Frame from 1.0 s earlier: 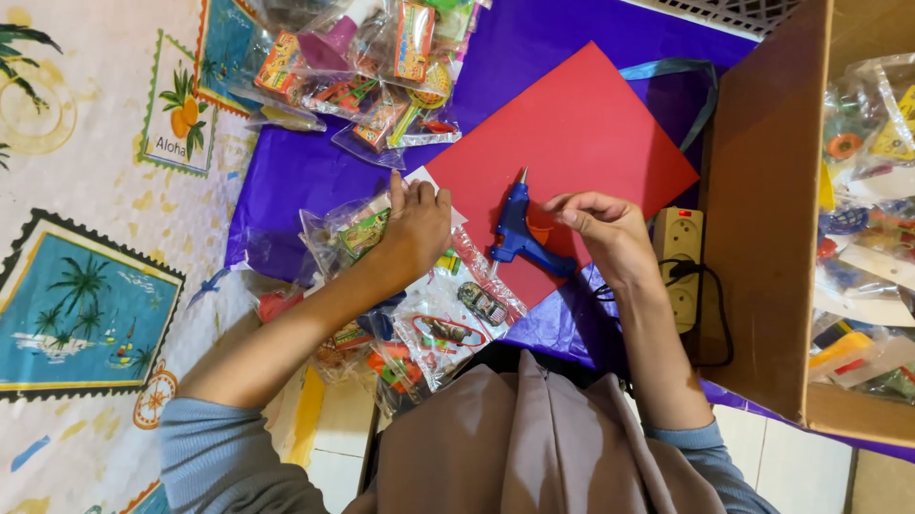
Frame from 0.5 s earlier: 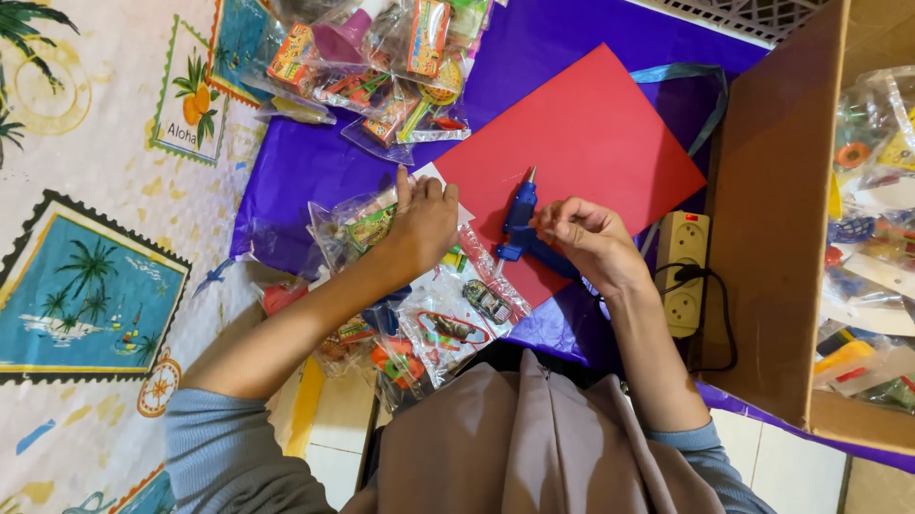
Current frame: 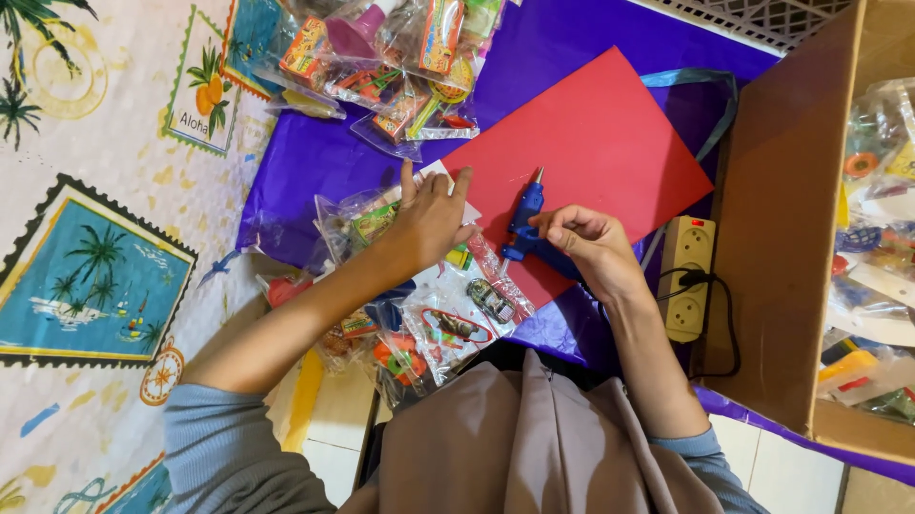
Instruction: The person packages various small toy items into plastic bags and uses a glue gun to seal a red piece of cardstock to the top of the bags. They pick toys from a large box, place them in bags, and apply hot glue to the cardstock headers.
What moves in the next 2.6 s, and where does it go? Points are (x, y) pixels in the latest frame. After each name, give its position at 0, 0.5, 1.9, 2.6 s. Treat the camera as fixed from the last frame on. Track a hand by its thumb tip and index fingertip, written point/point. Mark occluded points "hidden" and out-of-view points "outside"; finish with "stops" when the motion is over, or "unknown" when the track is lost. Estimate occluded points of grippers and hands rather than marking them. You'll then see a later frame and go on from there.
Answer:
left hand: (476, 228)/(465, 172) (525, 240)/(548, 231) (545, 302)/(545, 298) (538, 299)/(526, 305)
right hand: (548, 231)/(552, 234) (542, 235)/(544, 238) (560, 267)/(548, 271) (592, 299)/(592, 299)

